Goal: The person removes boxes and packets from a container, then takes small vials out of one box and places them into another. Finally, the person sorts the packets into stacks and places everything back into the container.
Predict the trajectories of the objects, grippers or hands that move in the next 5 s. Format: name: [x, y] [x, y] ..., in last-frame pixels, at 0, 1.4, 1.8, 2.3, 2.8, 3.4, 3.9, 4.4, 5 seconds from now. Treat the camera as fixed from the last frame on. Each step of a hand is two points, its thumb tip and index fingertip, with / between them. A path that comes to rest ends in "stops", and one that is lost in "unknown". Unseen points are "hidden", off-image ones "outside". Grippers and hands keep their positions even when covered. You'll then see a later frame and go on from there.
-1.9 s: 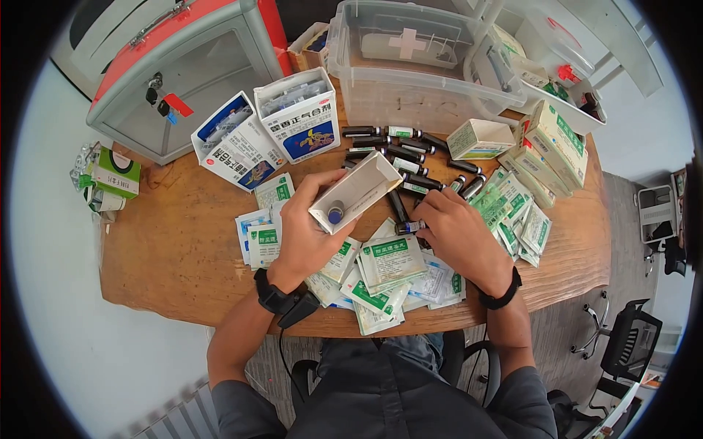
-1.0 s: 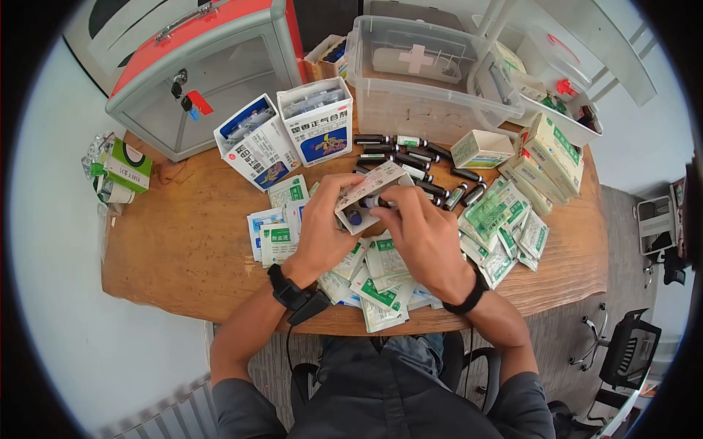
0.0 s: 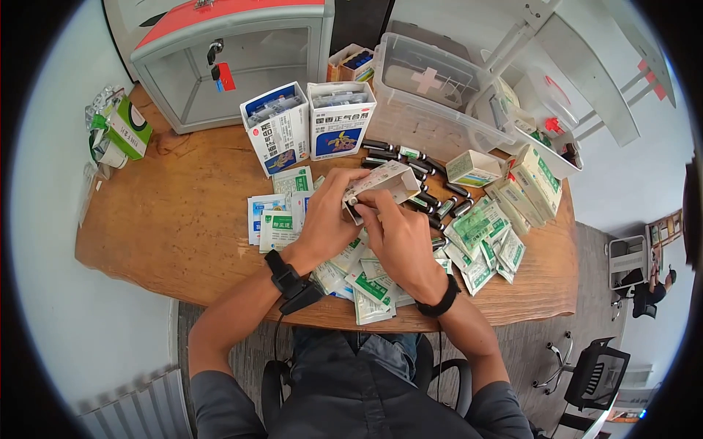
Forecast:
open white cardboard vial box: [382, 188] [365, 178] [370, 184] [382, 201] [379, 194] [374, 190] [375, 191] [382, 199] [383, 200]
brown vial with blue cap: hidden [345, 195] [351, 201] [363, 213] [356, 210] [352, 207] [352, 208] [357, 211] [360, 217]
brown vial with silver cap: hidden [337, 184] [344, 190] [358, 201] [352, 196] [347, 194] [346, 195] [353, 199] [356, 205]
brown vial with blue cap: [434, 223] [424, 223] [435, 184] [395, 202] [370, 205] [365, 201] [365, 202] [370, 206] [374, 213]
brown vial with blue cap: [407, 205] [407, 205] [407, 205] hidden hidden [400, 210] [425, 191] [422, 185] [394, 203]
left hand: [364, 207]/[365, 171] [373, 197]/[356, 176] [373, 205]/[359, 181] [376, 217]/[375, 186] [377, 217]/[370, 186] [375, 209]/[360, 183] [374, 211]/[361, 183] [377, 214]/[371, 183] [375, 217]/[370, 186]
right hand: [361, 210]/[367, 202] [429, 229]/[437, 221] [429, 196]/[442, 185] [397, 214]/[404, 197] [412, 205]/[416, 194] [400, 220]/[411, 207] [430, 200]/[433, 178] [429, 200]/[438, 190] [397, 216]/[411, 202]

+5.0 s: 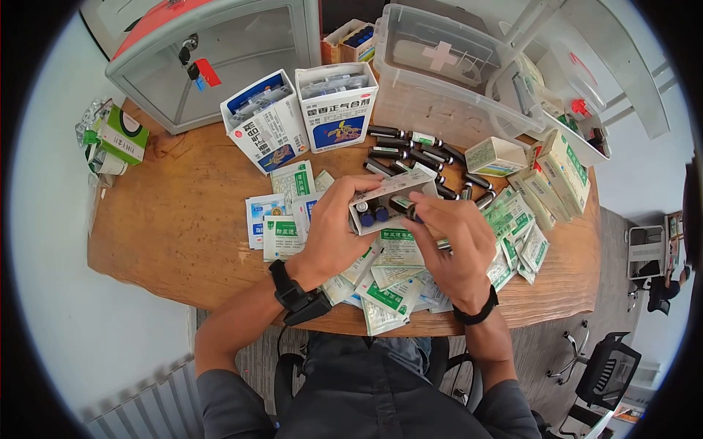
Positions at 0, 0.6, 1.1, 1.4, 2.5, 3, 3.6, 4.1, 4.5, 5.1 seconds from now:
open white cardboard vial box: [392, 200] [394, 201] [397, 203] [395, 202] [385, 192] [389, 197] [391, 201] [386, 195] [375, 186] [389, 198]
brown vial with blue cap: [366, 219] [372, 223] [371, 228] [368, 223] [357, 211] [363, 213] [365, 215] [358, 211] [350, 208] [362, 216]
brown vial with silver cap: [361, 206] [368, 210] [365, 215] [362, 210] [351, 198] [357, 199] [361, 201] [352, 198] [341, 194] [357, 202]
brown vial with blue cap: [381, 215] [387, 217] hidden hidden [372, 205] [377, 208] [381, 211] [372, 205] [364, 199] [377, 211]
brown vial with blue cap: [403, 206] [384, 208] [381, 212] [378, 208] [364, 190] [372, 193] [375, 198] [366, 192] [355, 185] [371, 197]
brown vial with blue cap: hidden hidden hidden hidden [431, 200] [434, 186] [394, 204] [387, 199] [377, 191] [392, 204]
brown vial with blue cap: [444, 246] [444, 246] [444, 246] [444, 246] [444, 246] [444, 246] [444, 246] [444, 246] [447, 242] [429, 199]
left hand: [384, 218]/[376, 185] [384, 224]/[373, 191] [386, 222]/[375, 196] [385, 220]/[374, 191] [384, 213]/[366, 184] [383, 215]/[371, 183] [379, 216]/[374, 186] [378, 210]/[366, 179] [380, 206]/[359, 179] [384, 215]/[371, 183]
right hand: [407, 223]/[421, 210] [402, 215]/[411, 204] [390, 220]/[397, 211] [385, 226]/[390, 208] [440, 214]/[443, 194] [448, 200]/[460, 186] [407, 218]/[405, 203] [467, 197]/[467, 190] [454, 251]/[453, 234] [429, 209]/[440, 188]

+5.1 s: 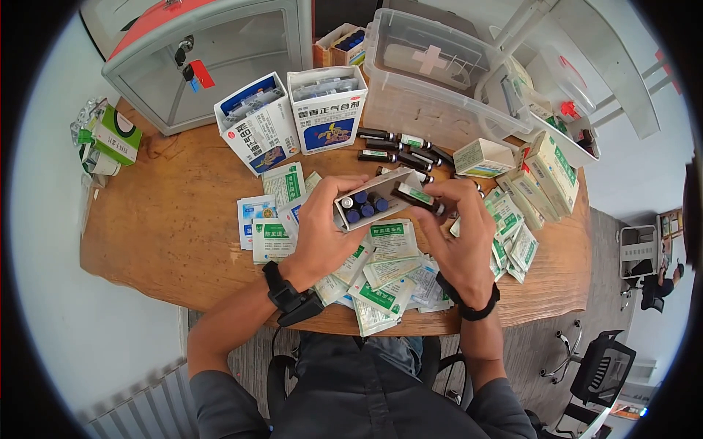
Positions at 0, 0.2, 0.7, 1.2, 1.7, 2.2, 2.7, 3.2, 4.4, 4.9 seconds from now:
open white cardboard vial box: [378, 199] [381, 201] [383, 204] [381, 202] [348, 172] [352, 176] [353, 177] [366, 192] stops
brown vial with blue cap: [351, 216] [357, 219] [362, 226] [356, 221] [319, 195] [327, 203] [329, 203] [343, 211] stops
brown vial with silver cap: [347, 202] [352, 205] [357, 211] [350, 206] [312, 183] [319, 189] [319, 189] [337, 198] stops
brown vial with blue cap: [367, 211] [372, 214] [377, 220] [370, 215] [333, 185] [340, 193] [342, 194] [357, 204] stops
brown vial with blue cap: [360, 198] [365, 201] [371, 207] [365, 202] [323, 174] [331, 180] [332, 181] [350, 192] stops
brown vial with blue cap: [381, 204] [386, 208] [391, 215] [383, 208] [345, 175] [354, 184] [354, 185] [371, 198] stops
brown vial with blue cap: [417, 198] [405, 200] [389, 203] [379, 195] [338, 162] [346, 169] [347, 170] [366, 183] stops
brown vial with blue cap: [370, 170] [370, 170] [370, 170] [370, 170] [370, 170] [374, 191] [389, 185] [413, 182] [384, 191] [386, 192]
brown vial with blue cap: [435, 191] [435, 191] [435, 191] [435, 191] [435, 191] [435, 191] hidden hidden [430, 190] [442, 159]
left hand: [373, 216]/[361, 184] [375, 219]/[363, 187] [375, 221]/[367, 195] [375, 218]/[362, 191] [357, 193]/[330, 171] [361, 197]/[337, 170] [359, 196]/[334, 170] [365, 210]/[351, 182] stops
right hand: [417, 208]/[428, 187] [404, 212]/[418, 197] [397, 211]/[407, 200] [392, 218]/[397, 201] [395, 221]/[384, 195] [387, 213]/[382, 203] [405, 197]/[408, 185] [424, 193]/[432, 178] [438, 200]/[443, 189] [446, 177]/[458, 163]

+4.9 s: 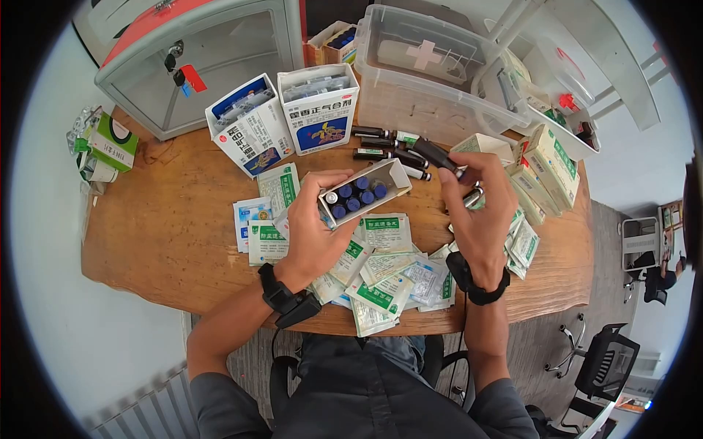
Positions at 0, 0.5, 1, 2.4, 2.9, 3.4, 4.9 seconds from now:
brown vial with blue cap: [345, 191] [354, 198] [357, 199] [356, 201] [356, 196] [345, 189] [355, 193]
brown vial with blue cap: [361, 183] [371, 189] [374, 193] [370, 195] [371, 191] [360, 182] [369, 188]
brown vial with blue cap: [380, 191] [387, 198] hidden [391, 201] [388, 200] [380, 190] [388, 197]
brown vial with blue cap: [437, 156] [406, 187] [389, 189] [384, 190] [384, 187] [372, 175] [383, 183]
brown vial with blue cap: [453, 197] [453, 197] [453, 197] [453, 197] [453, 197] [454, 186] [400, 192]
right hand: [441, 174]/[454, 160] [401, 194]/[412, 180] [395, 195]/[401, 184] [370, 226]/[389, 162] [368, 223]/[389, 162] [447, 183]/[463, 175] [401, 199]/[397, 180]

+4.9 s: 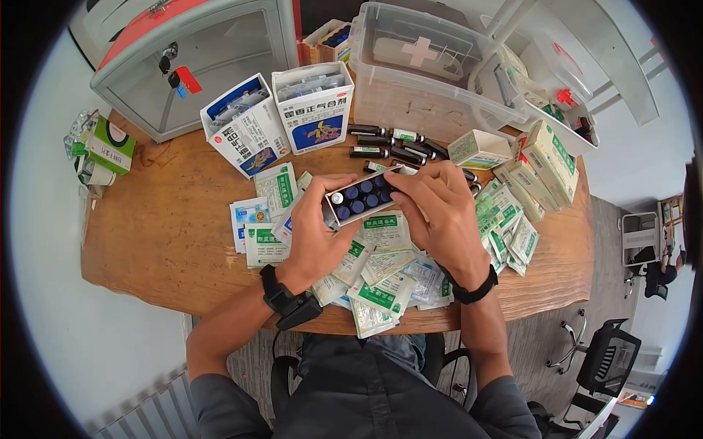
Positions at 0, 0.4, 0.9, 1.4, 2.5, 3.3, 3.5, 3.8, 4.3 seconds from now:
open white cardboard vial box: [366, 196] [365, 191] [366, 191] [367, 194] [370, 198] [374, 202] [376, 203] [376, 202] [390, 203]
brown vial with blue cap: [343, 212] [338, 211] [339, 211] [341, 212] [343, 215] [344, 214] [345, 214] [345, 212] [360, 207]
brown vial with silver cap: [337, 198] [332, 197] [333, 198] [335, 198] [338, 201] [341, 199] [343, 199] [343, 196] [359, 193]
brown vial with blue cap: [357, 206] [353, 205] [354, 205] [355, 205] [357, 210] [359, 212] [360, 212] [361, 210] [375, 207]
brown vial with blue cap: [351, 192] [346, 190] [347, 190] [350, 192] [352, 195] [357, 197] [358, 196] [358, 194] [374, 192]
brown vial with blue cap: [371, 200] [367, 198] [368, 198] [369, 199] [373, 204] [374, 208] [376, 209] [376, 207] [390, 206]
brown vial with blue cap: [366, 187] [360, 184] [362, 184] [364, 186] [367, 189] [372, 193] [374, 194] [374, 193] [389, 192]
brown vial with blue cap: [386, 195] [380, 191] [382, 192] [383, 193] [387, 199] [390, 206] [391, 207] [392, 206] [404, 206]
brown vial with blue cap: [380, 181] [375, 177] [376, 177] [378, 179] [383, 183] [388, 191] [389, 192] [389, 191] [402, 191]
brown vial with blue cap: [397, 190] [393, 186] [395, 187] [395, 189] [400, 195] [404, 204] [405, 205] [406, 205] [418, 205]
brown vial with blue cap: [412, 170] [412, 170] [417, 178] [423, 168] [397, 179] [402, 189] [404, 190] [404, 190] [417, 191]
left hand: [363, 213]/[349, 183] [362, 211]/[346, 180] [363, 212]/[347, 180] [361, 212]/[347, 183] [365, 216]/[352, 184] [372, 224]/[357, 187] stops
right hand: [397, 197]/[394, 178] [431, 171]/[429, 155] [425, 189]/[428, 176] [428, 175]/[442, 164] [399, 187]/[412, 149] [388, 221]/[392, 175] [387, 222]/[392, 178] [388, 223]/[393, 179] [399, 221]/[398, 181]

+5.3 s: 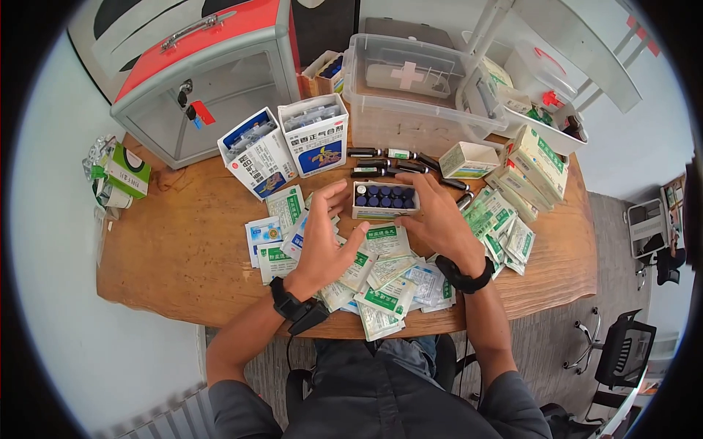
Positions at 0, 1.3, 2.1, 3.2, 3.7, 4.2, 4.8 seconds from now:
open white cardboard vial box: [386, 201] [378, 192] [317, 189] stops
empty white and green cardboard box: [469, 160] [469, 160] [469, 160] [379, 214] [373, 230] [379, 233] [378, 236]
brown vial with blue cap: [361, 201] [355, 186] [296, 194] stops
brown vial with silver cap: [361, 190] [359, 176] [296, 184] stops
brown vial with blue cap: [373, 202] [368, 189] [308, 194] stops
brown vial with blue cap: [373, 190] [370, 179] [308, 184] stops
brown vial with blue cap: [386, 202] [380, 192] [320, 194] stops
brown vial with blue cap: [384, 191] [381, 182] [319, 184] stops
brown vial with blue cap: [398, 203] [391, 195] [333, 193] stops
brown vial with blue cap: [397, 191] [393, 185] [331, 182] stops
brown vial with blue cap: [409, 203] [401, 199] hidden [344, 191] stops
brown vial with blue cap: [409, 192] [403, 189] hidden [343, 180] stops
brown vial with green label: [465, 201] [465, 201] [465, 201] [465, 201] [465, 201] [448, 194] [409, 222]
left hand: [364, 225]/[343, 184] [347, 225]/[337, 209] [344, 213]/[338, 222] [385, 255]/[366, 198] [374, 242]/[367, 209] [380, 248]/[374, 216] [372, 249]/[372, 215]
right hand: [402, 216]/[402, 178] [392, 212]/[400, 182] [340, 206]/[340, 174] [410, 248]/[406, 234] [463, 203]/[467, 184] [449, 203]/[452, 190] [411, 233]/[414, 211]

